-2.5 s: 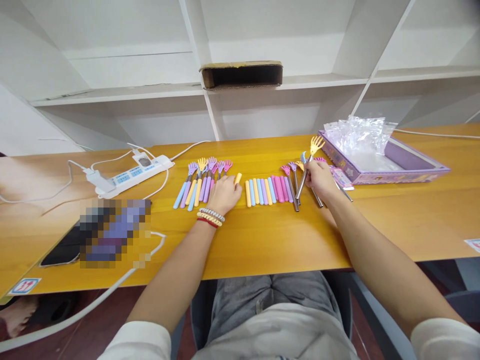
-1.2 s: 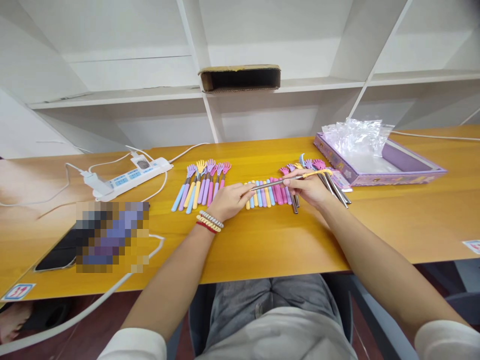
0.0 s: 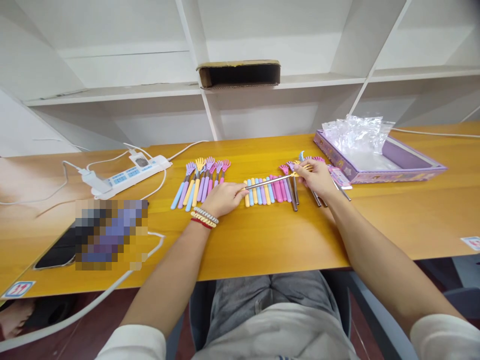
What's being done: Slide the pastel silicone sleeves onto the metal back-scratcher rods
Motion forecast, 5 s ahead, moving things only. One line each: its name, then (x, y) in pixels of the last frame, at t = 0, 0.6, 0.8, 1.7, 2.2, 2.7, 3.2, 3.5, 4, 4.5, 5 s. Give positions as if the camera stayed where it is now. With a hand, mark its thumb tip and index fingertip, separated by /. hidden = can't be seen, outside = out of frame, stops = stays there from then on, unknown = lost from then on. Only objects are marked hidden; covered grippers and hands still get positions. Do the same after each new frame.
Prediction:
yellow-claw metal back-scratcher rod: (276, 179) (275, 180) (276, 181) (274, 185) (271, 181) (271, 192) (272, 190) (274, 191) (272, 193) (276, 195) (281, 193)
yellow silicone sleeve: (241, 189) (242, 189) (243, 190) (250, 193) (238, 186) (240, 196) (241, 194) (247, 195) (251, 196) (258, 197) (259, 198)
left hand: (246, 191)/(248, 192) (247, 192)/(249, 194) (247, 193)/(247, 195) (254, 196)/(251, 199) (243, 192)/(242, 188) (235, 202)/(235, 198) (242, 199)/(246, 191) (247, 196)/(249, 194) (252, 197)/(251, 197) (260, 199)/(258, 199) (263, 201)/(266, 198)
right hand: (293, 165)/(297, 173) (288, 168)/(296, 175) (286, 169)/(294, 176) (280, 174)/(286, 179) (291, 176)/(290, 177) (288, 190)/(290, 190) (291, 167)/(279, 178) (288, 185)/(279, 172) (280, 195)/(278, 193) (279, 197)/(277, 196) (286, 188)/(285, 189)

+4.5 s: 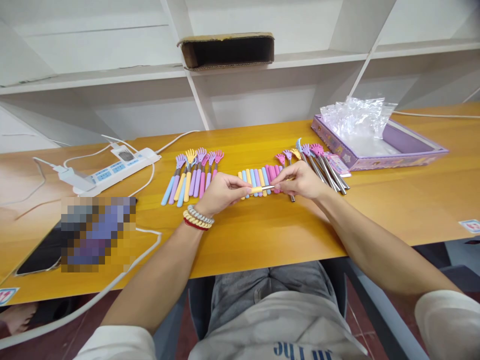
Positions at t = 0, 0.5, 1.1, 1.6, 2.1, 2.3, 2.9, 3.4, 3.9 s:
yellow-claw metal back-scratcher rod: (271, 187) (277, 185) (207, 149) (175, 169) (179, 173) stops
yellow silicone sleeve: (253, 190) (253, 191) (202, 162) (191, 173) (181, 184) (177, 188) stops
purple-claw metal back-scratcher rod: (289, 160) (289, 160) (289, 160) (289, 160) (289, 160) (289, 160) (289, 160) (289, 160) (296, 173)
left hand: (255, 191)/(253, 192) (258, 193)/(261, 190) (205, 163)/(206, 166) (181, 176)/(177, 179) (196, 167)/(194, 166) (233, 174)/(232, 169) (245, 185)/(242, 173) stops
right hand: (275, 189)/(273, 187) (282, 179)/(281, 180) (310, 139)/(291, 149) (300, 145)/(287, 156) (289, 155)/(290, 166) (286, 158)/(294, 171) (303, 149)/(304, 162) (292, 167)/(294, 169) (292, 170)/(296, 167)

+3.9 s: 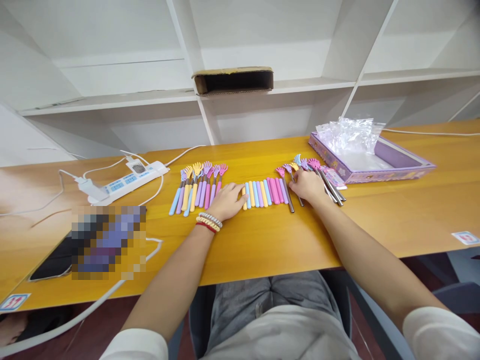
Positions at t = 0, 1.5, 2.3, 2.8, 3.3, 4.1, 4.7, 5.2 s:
purple-claw metal back-scratcher rod: (295, 185) (302, 176) (293, 175) (298, 177) (293, 174) (287, 174) (283, 179) (285, 180)
purple silicone sleeve: (256, 194) (261, 192) (225, 178) (228, 175) (252, 195) (248, 192) (245, 192) (244, 193)
left hand: (247, 195)/(246, 187) (263, 210)/(262, 174) (220, 173)/(227, 170) (234, 176)/(233, 171) (260, 197)/(260, 198) (257, 193)/(257, 185) (251, 189)/(252, 187) (250, 192)/(253, 187)
right hand: (292, 182)/(295, 180) (290, 177)/(291, 170) (289, 177)/(288, 174) (294, 162)/(294, 174) (295, 159)/(296, 170) (296, 166)/(296, 171) (288, 174)/(294, 176) (288, 175)/(291, 178)

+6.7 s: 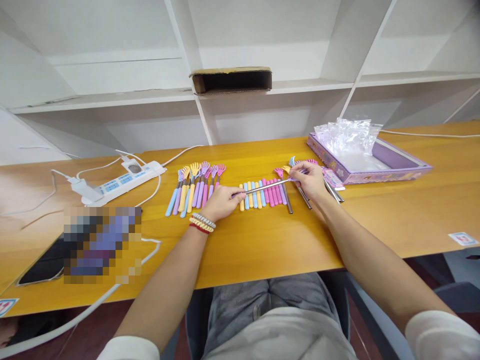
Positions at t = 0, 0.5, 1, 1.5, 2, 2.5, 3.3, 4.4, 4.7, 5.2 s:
purple-claw metal back-scratcher rod: (275, 184) (274, 184) (275, 183) (271, 185) (271, 191) (272, 191) (270, 194) (264, 199) stops
left hand: (244, 195)/(248, 195) (243, 196)/(246, 194) (247, 195)/(247, 191) (237, 197)/(232, 200) (242, 201)/(244, 196) (251, 201)/(250, 197) (254, 203)/(253, 200) (240, 206)/(242, 202) (238, 206)/(239, 200) (246, 203)/(243, 202)
right hand: (289, 172)/(291, 173) (288, 175)/(290, 177) (287, 177)/(289, 177) (291, 181)/(294, 179) (285, 187)/(286, 183) (278, 191)/(281, 190) (274, 193)/(277, 192) (274, 204)/(270, 198) (276, 194)/(266, 196) (270, 202)/(268, 198)

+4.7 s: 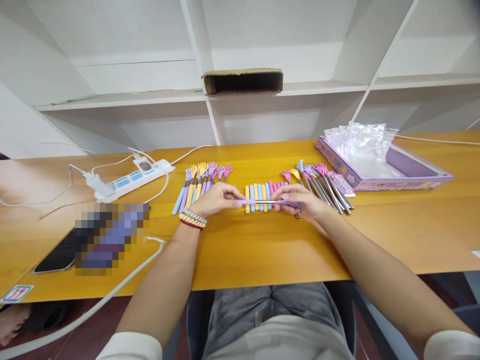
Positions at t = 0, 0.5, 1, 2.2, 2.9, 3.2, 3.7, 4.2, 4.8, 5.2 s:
purple-claw metal back-scratcher rod: (271, 202) (273, 201) (271, 202) (273, 204) (278, 191) (276, 191) (264, 181) (190, 173) (191, 179) (194, 183)
purple silicone sleeve: (245, 202) (249, 202) (250, 203) (253, 204) (255, 198) (254, 200) (243, 191) (225, 193) (205, 195) (193, 197)
left hand: (245, 208)/(245, 202) (252, 205)/(250, 204) (254, 207)/(251, 206) (257, 208)/(254, 205) (257, 199)/(259, 198) (259, 204)/(262, 199) (248, 192)/(248, 191) (194, 184)/(190, 186) (199, 186)/(194, 185) (232, 183)/(231, 179)
right hand: (283, 198)/(273, 199) (277, 206)/(275, 201) (275, 206)/(276, 202) (279, 206)/(275, 202) (295, 184)/(285, 182) (289, 184)/(285, 178) (286, 182)/(287, 176) (287, 182)/(286, 177) (287, 183)/(287, 179) (297, 180)/(294, 182)

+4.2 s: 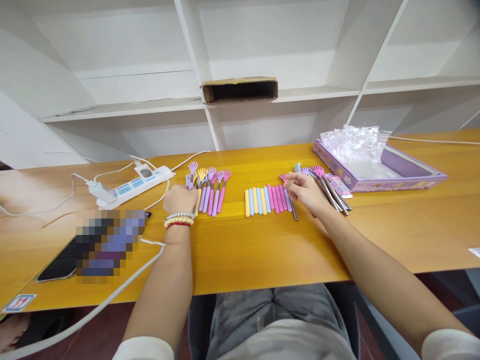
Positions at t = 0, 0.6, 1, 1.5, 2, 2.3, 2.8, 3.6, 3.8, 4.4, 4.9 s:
purple-claw metal back-scratcher rod: (191, 179) (191, 185) (194, 189) stops
purple silicone sleeve: (225, 198) (205, 200) (194, 202) stops
pink-claw metal back-scratcher rod: (290, 198) (290, 198) (290, 198) (290, 198) (293, 198) (294, 197) (296, 195) (294, 195) (293, 196) (295, 181) (300, 176)
pink silicone sleeve: (275, 200) (275, 200) (275, 200) (275, 200) (275, 200) (275, 200) (275, 200) (271, 195) (253, 183) (231, 190) (259, 192)
left hand: (194, 189)/(190, 192) (199, 191)/(194, 190) (231, 187)/(230, 184) (260, 211)/(253, 190) (262, 219)/(254, 193) (271, 223)/(263, 187) (280, 221)/(279, 181) (276, 214)/(274, 174) (260, 196)/(253, 168) (235, 196)/(234, 178) (263, 196)/(267, 196)
right hand: (284, 185)/(284, 181) (285, 186)/(285, 183) (294, 183)/(292, 185) (290, 192)/(288, 191) (292, 191)/(291, 189) (290, 192)/(291, 187) (291, 191)/(290, 181) (288, 191)/(289, 180) (287, 191)/(288, 180) (295, 182)/(295, 170) (299, 178)/(300, 173)

